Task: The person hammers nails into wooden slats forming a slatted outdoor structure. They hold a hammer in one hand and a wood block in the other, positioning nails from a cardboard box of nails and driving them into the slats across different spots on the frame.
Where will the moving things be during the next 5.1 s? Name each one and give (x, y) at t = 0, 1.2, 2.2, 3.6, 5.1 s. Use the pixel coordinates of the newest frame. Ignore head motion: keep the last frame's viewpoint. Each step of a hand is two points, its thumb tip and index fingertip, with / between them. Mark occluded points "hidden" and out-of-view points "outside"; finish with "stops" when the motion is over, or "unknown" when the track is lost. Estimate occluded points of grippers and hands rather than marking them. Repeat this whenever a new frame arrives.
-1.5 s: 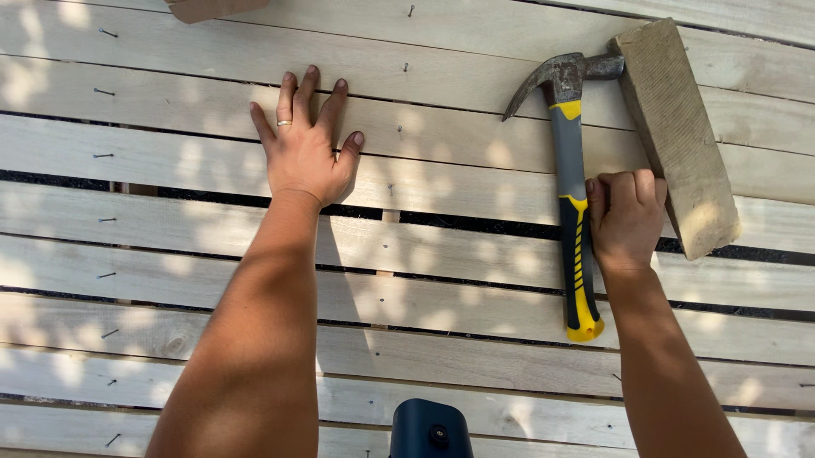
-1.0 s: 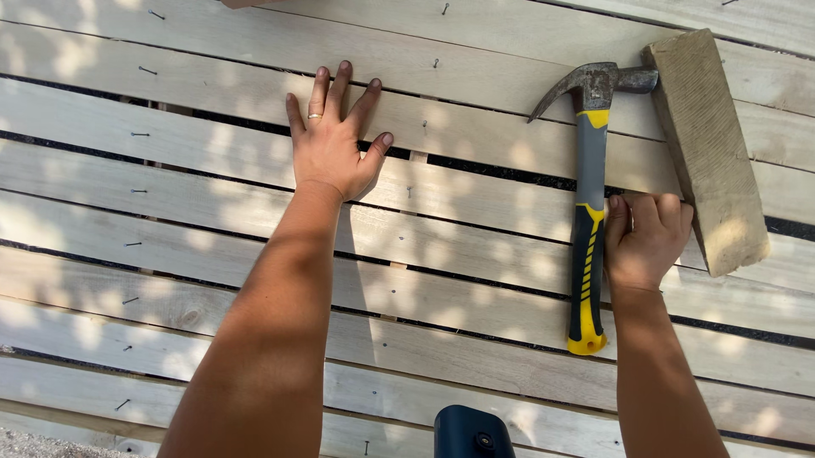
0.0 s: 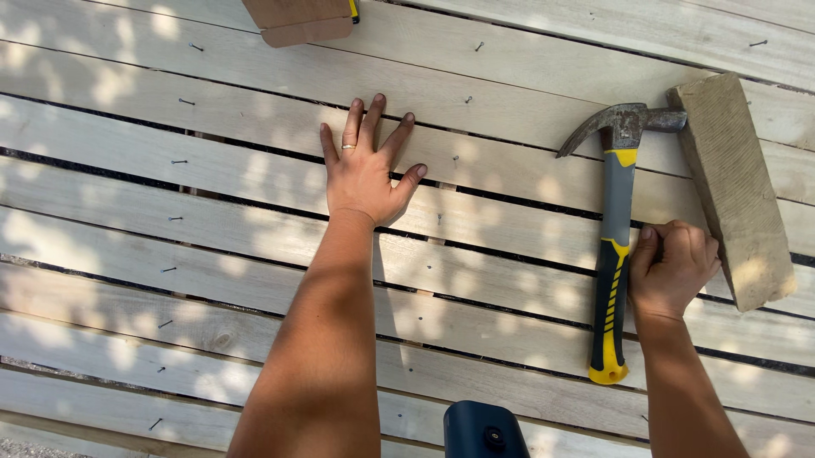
claw hammer with yellow and grey handle: (615, 235) (518, 321) (526, 277) (498, 282) (628, 143)
left hand: (425, 170)/(412, 117) (418, 167)/(417, 126) (417, 152)/(426, 115) (406, 160)/(416, 123) (414, 176)/(409, 132)
right hand: (648, 231)/(649, 246) (499, 315)/(499, 329) (507, 279)/(517, 295) (482, 286)/(501, 287) (487, 195)/(507, 173)

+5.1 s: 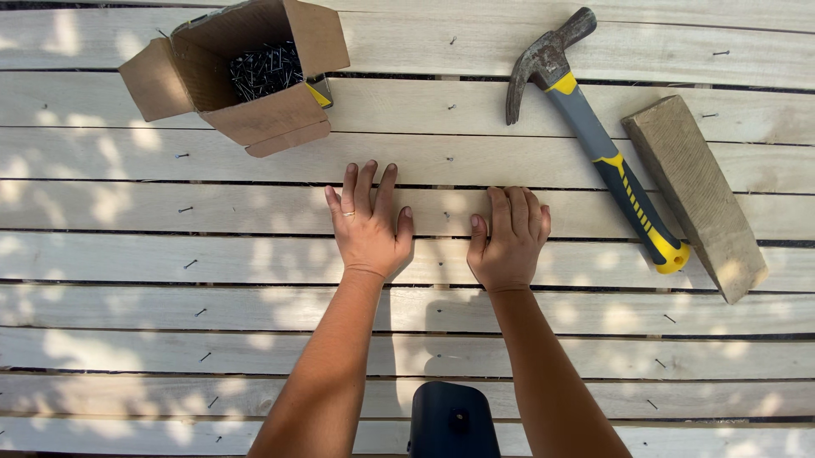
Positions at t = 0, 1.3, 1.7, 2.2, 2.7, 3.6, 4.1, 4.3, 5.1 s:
claw hammer with yellow and grey handle: (604, 150) (525, 293) (512, 303) (490, 270) (514, 260) (503, 287) (612, 116) (612, 97) (602, 98)
left hand: (405, 207)/(392, 166) (420, 159)/(417, 116) (423, 151)/(423, 110) (421, 146)/(424, 104) (418, 149)/(419, 102) (414, 152)/(409, 105) (418, 159)/(407, 116) (416, 165)/(407, 135) (410, 158)/(406, 125)
right hand: (477, 214)/(493, 190) (505, 288)/(507, 292) (485, 292)/(499, 285) (479, 272)/(501, 267) (495, 266)/(503, 275) (486, 270)/(501, 262) (587, 109)/(615, 101) (584, 92)/(611, 63) (477, 171)/(500, 138)

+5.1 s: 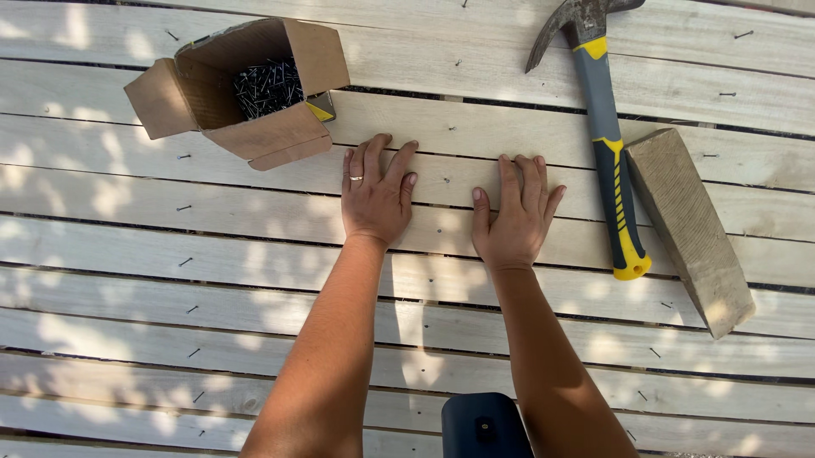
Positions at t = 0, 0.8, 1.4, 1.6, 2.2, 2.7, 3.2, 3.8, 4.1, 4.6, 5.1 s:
left hand: (413, 174)/(411, 141) (412, 78)/(404, 23) (416, 86)/(403, 23) (418, 81)/(404, 22) (411, 106)/(404, 57) (416, 135)/(409, 90) (424, 121)/(423, 75) (423, 130)/(419, 77) (422, 133)/(419, 92) (424, 136)/(420, 96) (428, 132)/(421, 80)
right hand: (478, 192)/(503, 161) (495, 79)/(503, 63) (501, 90)/(505, 61) (505, 88)/(511, 64) (496, 73)/(504, 56) (496, 135)/(515, 91) (486, 135)/(513, 87) (489, 139)/(510, 91) (490, 148)/(509, 101) (494, 143)/(508, 105) (489, 142)/(509, 98)

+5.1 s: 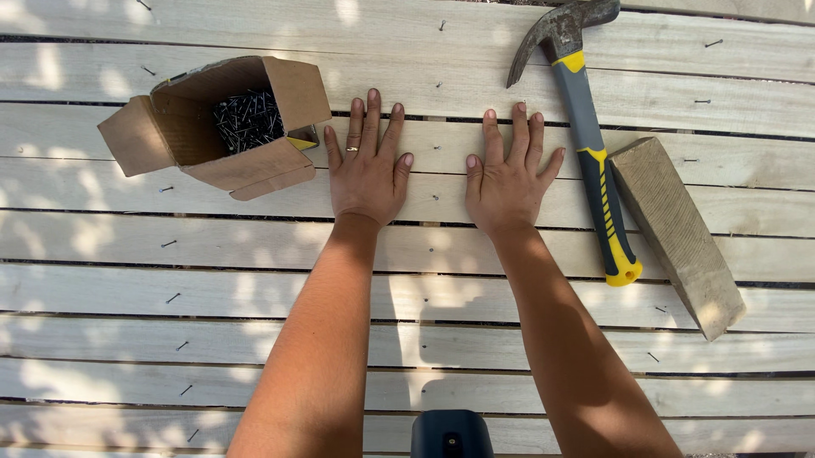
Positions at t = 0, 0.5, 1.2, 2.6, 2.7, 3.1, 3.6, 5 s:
wedge-shaped wood block: (676, 237) (676, 237) (676, 237) (676, 237) (676, 237) (676, 237) (676, 237) (678, 176)
right hand: (473, 154)/(490, 110) (471, 154)/(489, 106) (475, 156)/(488, 113) (475, 147)/(490, 102) (475, 147)/(491, 101) (474, 155)/(490, 107) (477, 151)/(488, 107) (600, 187)/(650, 124)

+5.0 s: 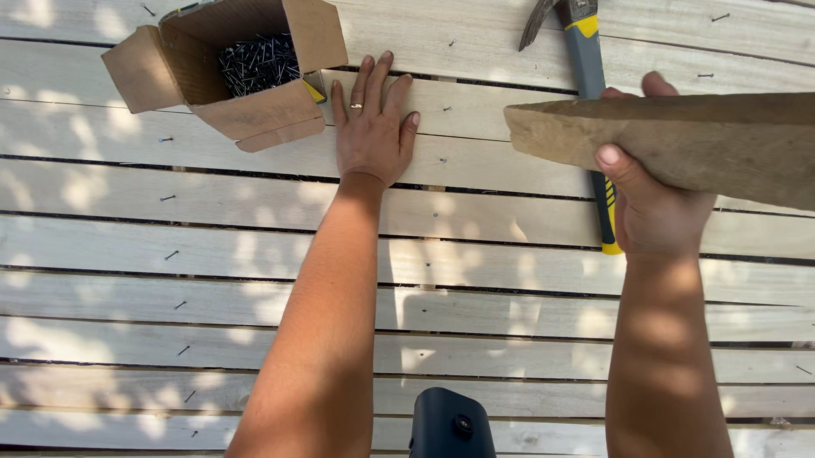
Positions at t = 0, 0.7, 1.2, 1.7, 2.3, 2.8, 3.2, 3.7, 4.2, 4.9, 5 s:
claw hammer with yellow and grey handle: (595, 108) (595, 108) (595, 108) (595, 108) (595, 108) (595, 108) (595, 108) (593, 116) (491, 306) (500, 218) (529, 273)
wedge-shaped wood block: (681, 144) (564, 70) (605, 270) (546, 253) (523, 289) (671, 225) (671, 72) (676, 90) stops
left hand: (413, 114)/(406, 79) (409, 159)/(400, 127) (404, 161)/(407, 117) (409, 163)/(417, 128) (423, 168)/(423, 129) (417, 172)/(413, 138) (417, 174)/(413, 144) (409, 168)/(409, 133) (408, 164)/(411, 117) (412, 161)/(414, 112) (413, 159)/(415, 111)
right hand: (604, 156)/(656, 95) (489, 139)/(481, 92) (525, 252)/(509, 210) (511, 273)/(486, 206) (495, 290)/(473, 234) (593, 193)/(618, 170) (669, 128)/(702, 101) (570, 115)/(597, 118) (473, 319)/(480, 314) (482, 239)/(490, 250) (493, 262)/(500, 267)

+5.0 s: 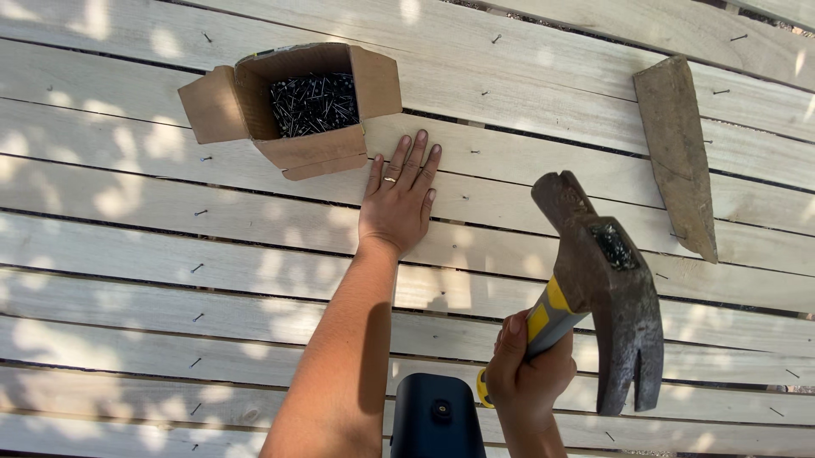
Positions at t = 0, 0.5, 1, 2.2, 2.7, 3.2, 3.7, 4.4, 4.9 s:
claw hammer with yellow and grey handle: (550, 318) (487, 280) (501, 279) (602, 293) stops
left hand: (429, 190)/(435, 147) (429, 189)/(428, 144) (426, 191)/(424, 147) (410, 195)/(412, 154) (407, 207)/(410, 165) (417, 146)/(417, 100) (418, 147)/(416, 101) (419, 151)/(415, 108) (421, 156)/(418, 115)
right hand: (507, 299)/(511, 303) (480, 284)/(489, 298) (479, 277)/(486, 292) (500, 170)/(524, 133) (494, 178)/(517, 143) (488, 192)/(511, 160) (485, 207)/(507, 176) (488, 208)/(510, 177) (495, 171)/(516, 150)

